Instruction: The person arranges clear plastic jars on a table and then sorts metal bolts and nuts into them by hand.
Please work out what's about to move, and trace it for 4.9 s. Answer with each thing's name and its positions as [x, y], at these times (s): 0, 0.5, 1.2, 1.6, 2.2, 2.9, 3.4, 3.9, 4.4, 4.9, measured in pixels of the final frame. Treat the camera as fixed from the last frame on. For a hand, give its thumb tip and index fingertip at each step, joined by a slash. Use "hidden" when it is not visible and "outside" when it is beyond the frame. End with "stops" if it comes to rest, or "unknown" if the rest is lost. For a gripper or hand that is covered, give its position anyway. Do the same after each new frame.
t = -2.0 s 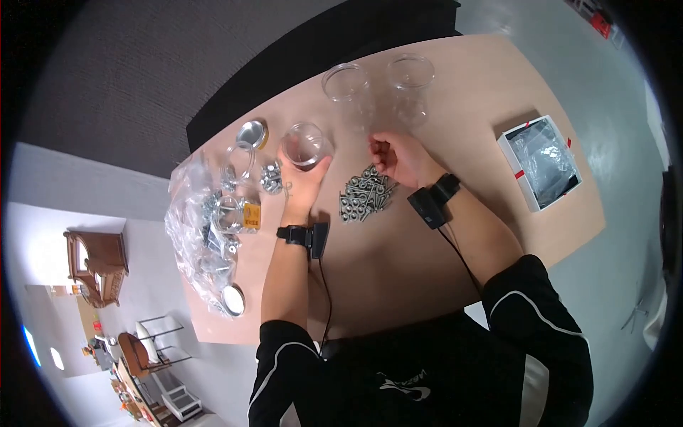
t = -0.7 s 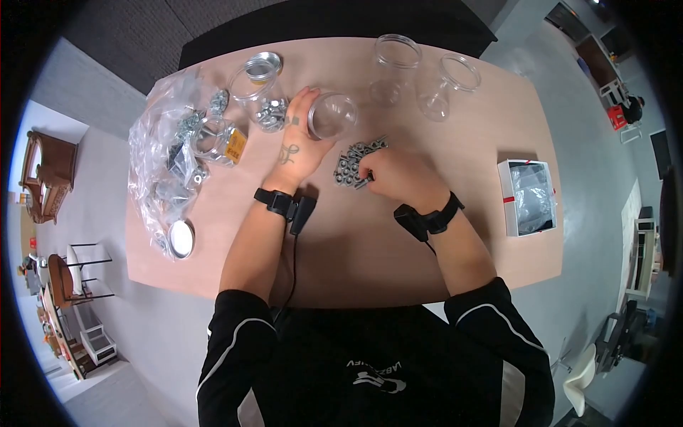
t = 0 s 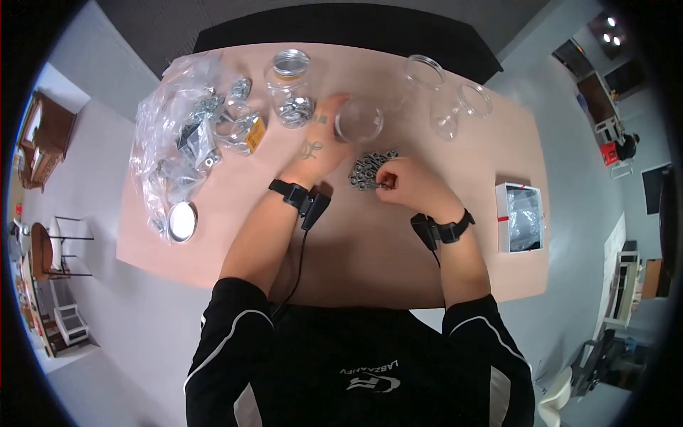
metal bolt: [380, 186] [357, 99] hidden hidden hidden hidden hidden hidden hidden hidden
left hand: [357, 141]/[346, 95] [361, 142]/[350, 96] [359, 147]/[345, 96] [362, 145]/[345, 95] [362, 145]/[344, 95] [363, 146]/[348, 97] [362, 150]/[351, 104] [359, 151]/[368, 108] [363, 150]/[360, 104] [365, 148]/[359, 103]
right hand: [382, 193]/[385, 184] [352, 106]/[352, 96] [306, 62]/[305, 53] [401, 100]/[401, 100] [379, 187]/[378, 185] [375, 190]/[374, 189] [376, 157]/[378, 151] [373, 159]/[373, 159] [366, 198]/[366, 196] [367, 194]/[367, 196]

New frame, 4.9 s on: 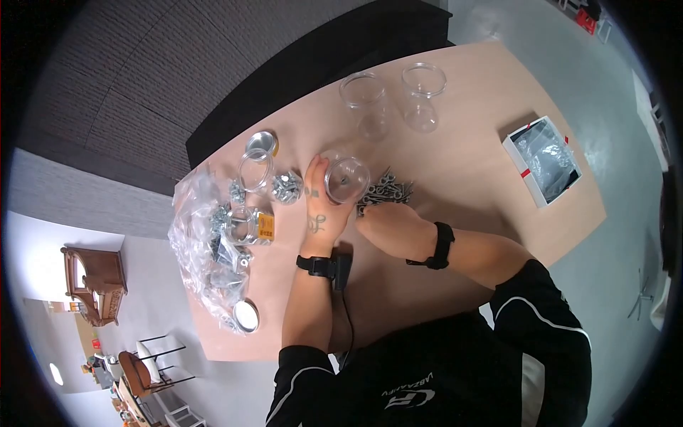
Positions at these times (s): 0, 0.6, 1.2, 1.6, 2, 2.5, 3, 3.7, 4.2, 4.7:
left hand: [356, 189]/[323, 158] [352, 194]/[339, 162] [356, 193]/[334, 160] [358, 191]/[330, 159] [355, 191]/[330, 161] [352, 192]/[336, 160] [357, 193]/[328, 160] [356, 190]/[324, 158] [356, 190]/[324, 159] [357, 195]/[332, 161]
right hand: [376, 230]/[378, 231] [366, 203]/[363, 200] [364, 227]/[363, 223] [364, 231]/[364, 226] [359, 228]/[354, 221] [365, 204]/[366, 202] [370, 231]/[365, 225] [372, 226]/[371, 223] [374, 232]/[371, 228] [367, 203]/[363, 197]

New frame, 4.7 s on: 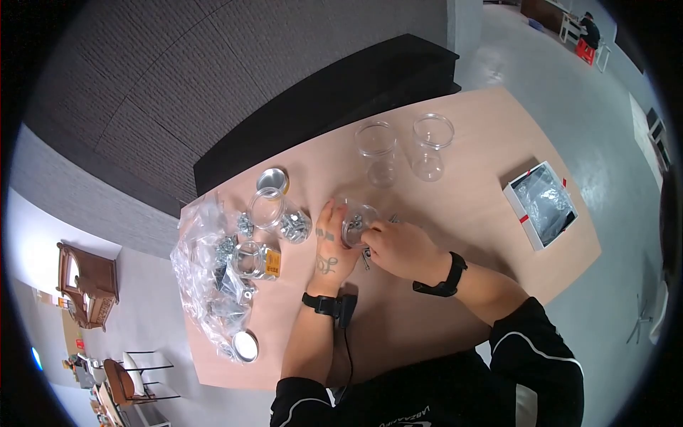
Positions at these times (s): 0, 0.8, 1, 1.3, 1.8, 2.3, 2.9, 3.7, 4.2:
right hand: [374, 248]/[370, 242] [376, 266]/[375, 259] [378, 269]/[379, 260] [375, 266]/[376, 262] [382, 263]/[380, 259] [379, 237]/[374, 231] [397, 228]/[400, 221] [397, 237]/[395, 225] [396, 231]/[397, 225]

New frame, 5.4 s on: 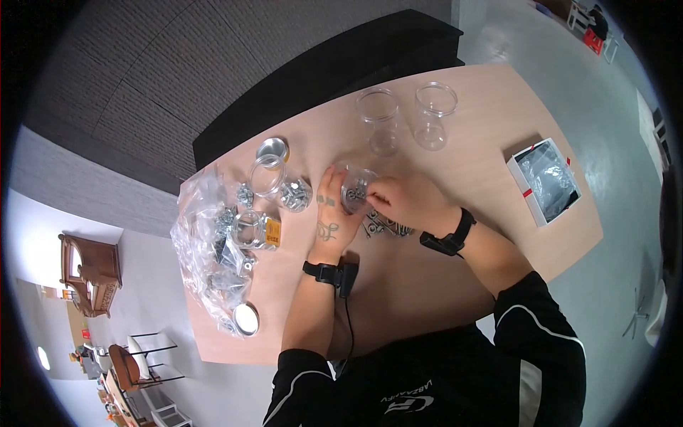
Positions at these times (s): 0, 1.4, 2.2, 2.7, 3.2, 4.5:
right hand: [374, 199]/[377, 196] [407, 201]/[403, 200] [382, 190]/[383, 180] [392, 201]/[391, 202] [398, 205]/[394, 204] [371, 207]/[368, 202]

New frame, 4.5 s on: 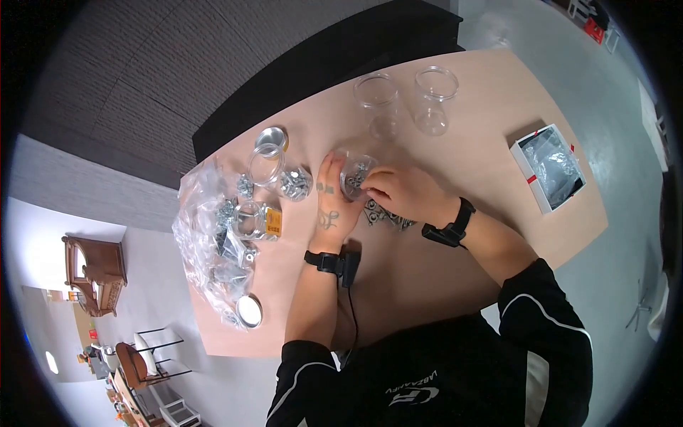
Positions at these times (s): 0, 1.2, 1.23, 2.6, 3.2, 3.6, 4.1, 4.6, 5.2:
left hand: [366, 192]/[339, 156] [364, 188]/[324, 153] stops
right hand: [372, 194]/[369, 189] [387, 202]/[388, 202] [387, 201]/[387, 200] [384, 213]/[383, 210] [376, 226]/[376, 222] [376, 232]/[374, 228] [379, 229]/[380, 226] [372, 213]/[369, 200] [374, 199]/[373, 191]

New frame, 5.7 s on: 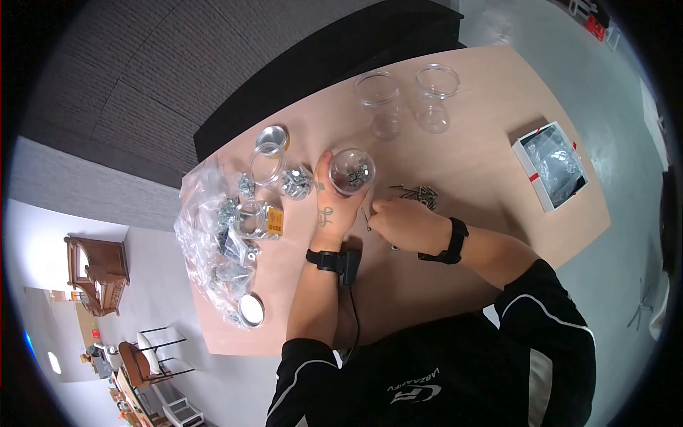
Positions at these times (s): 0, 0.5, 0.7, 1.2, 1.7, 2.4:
left hand: [367, 187]/[329, 154] [367, 187]/[333, 153] [368, 190]/[343, 154] [367, 189]/[343, 154] [366, 186]/[326, 152] [366, 186]/[326, 152]
right hand: [386, 230]/[386, 228] [379, 226]/[378, 220] [374, 203]/[371, 197] [378, 188]/[381, 174] [397, 217]/[402, 193] [403, 194]/[400, 194]

